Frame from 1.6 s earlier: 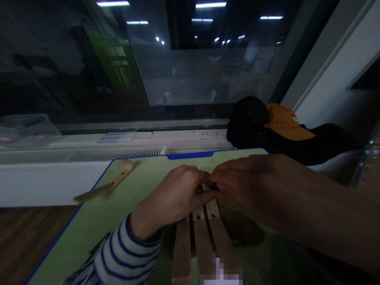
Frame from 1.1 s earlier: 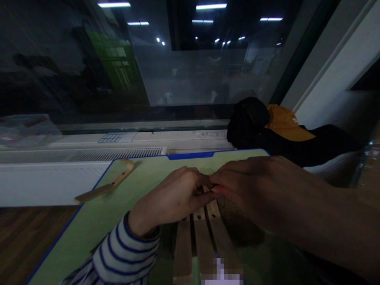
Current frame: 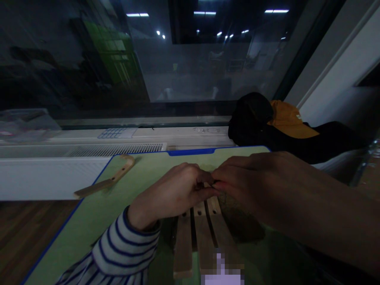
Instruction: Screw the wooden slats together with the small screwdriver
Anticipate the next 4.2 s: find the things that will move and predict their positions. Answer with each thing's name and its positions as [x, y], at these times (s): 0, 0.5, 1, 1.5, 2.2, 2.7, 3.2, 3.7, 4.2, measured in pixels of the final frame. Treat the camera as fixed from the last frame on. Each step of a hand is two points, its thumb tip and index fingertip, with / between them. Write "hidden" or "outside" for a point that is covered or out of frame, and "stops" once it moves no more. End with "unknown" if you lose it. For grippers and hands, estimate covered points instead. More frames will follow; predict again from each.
right hand: [226, 193]/[220, 192] [226, 190]/[217, 186] [234, 195]/[230, 199] [228, 189]/[224, 191] [231, 193]/[220, 194] [227, 189]/[220, 191] [229, 195]/[225, 192] [230, 191]/[229, 194] [228, 185]/[220, 185]

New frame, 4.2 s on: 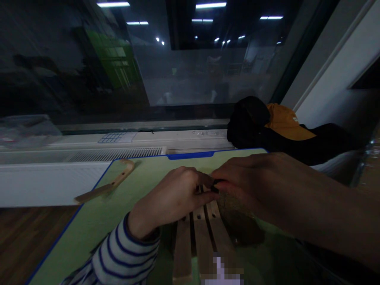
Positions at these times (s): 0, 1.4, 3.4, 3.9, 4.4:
left hand: [218, 193]/[214, 197] [211, 193]/[215, 196] [208, 180]/[211, 192] [208, 180]/[217, 187] [207, 180]/[217, 187]
right hand: [226, 188]/[219, 188] [228, 190]/[221, 188] [219, 187]/[204, 180] unknown

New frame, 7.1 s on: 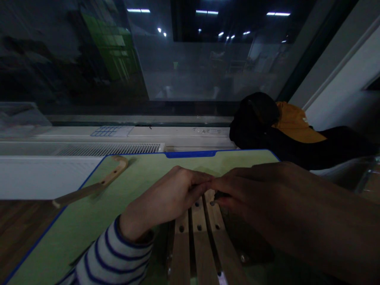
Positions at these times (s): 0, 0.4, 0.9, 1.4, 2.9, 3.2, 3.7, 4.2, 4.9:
small black screwdriver: [218, 196] [219, 194] [219, 193] [219, 192] [220, 186] [218, 193] [223, 190] [218, 192] [222, 187]
left hand: [208, 188]/[221, 193] [206, 191]/[220, 200] [207, 189]/[219, 201] [211, 187]/[221, 197] [211, 186]/[212, 198] [209, 186]/[215, 198] [212, 185]/[217, 200] [202, 186]/[210, 198] [214, 186]/[222, 191]
right hand: [232, 203]/[214, 200] [222, 200]/[208, 201] unknown

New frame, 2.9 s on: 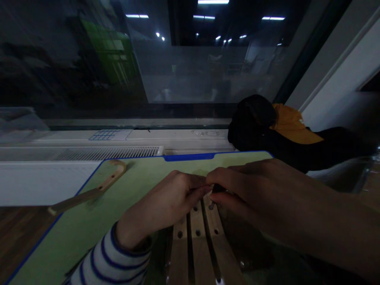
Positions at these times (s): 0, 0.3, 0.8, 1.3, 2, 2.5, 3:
left hand: [208, 190]/[210, 202] [206, 190]/[212, 202] [209, 189]/[214, 204] [199, 190]/[208, 202] [211, 190]/[220, 194] [206, 189]/[209, 202] [210, 189]/[222, 190]
right hand: [218, 198]/[211, 193] [217, 200]/[202, 193] [226, 198]/[219, 198] [219, 199]/[204, 198] [223, 196]/[219, 203] [214, 195]/[208, 197] [224, 197]/[217, 203]

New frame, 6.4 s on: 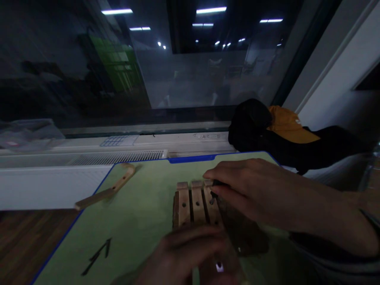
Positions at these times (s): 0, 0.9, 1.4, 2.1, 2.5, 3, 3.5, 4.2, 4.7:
right hand: [217, 188]/[206, 186] [214, 184]/[211, 184] [212, 186]/[202, 184] [217, 186]/[205, 184] [219, 186]/[211, 186] [215, 187]/[211, 186] [214, 188]/[210, 187] [216, 187]/[212, 185] [215, 187]/[215, 185]

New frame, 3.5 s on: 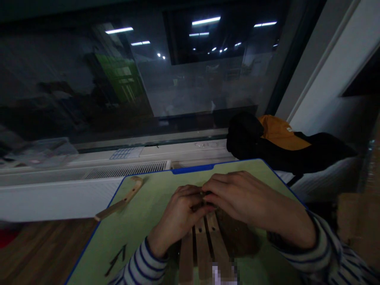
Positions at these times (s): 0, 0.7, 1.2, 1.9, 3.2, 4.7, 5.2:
right hand: [209, 199]/[206, 198] [211, 198]/[208, 196] [210, 198]/[211, 196] [215, 198]/[207, 193] [214, 198]/[207, 194] [213, 195]/[213, 191] [215, 199]/[207, 199]

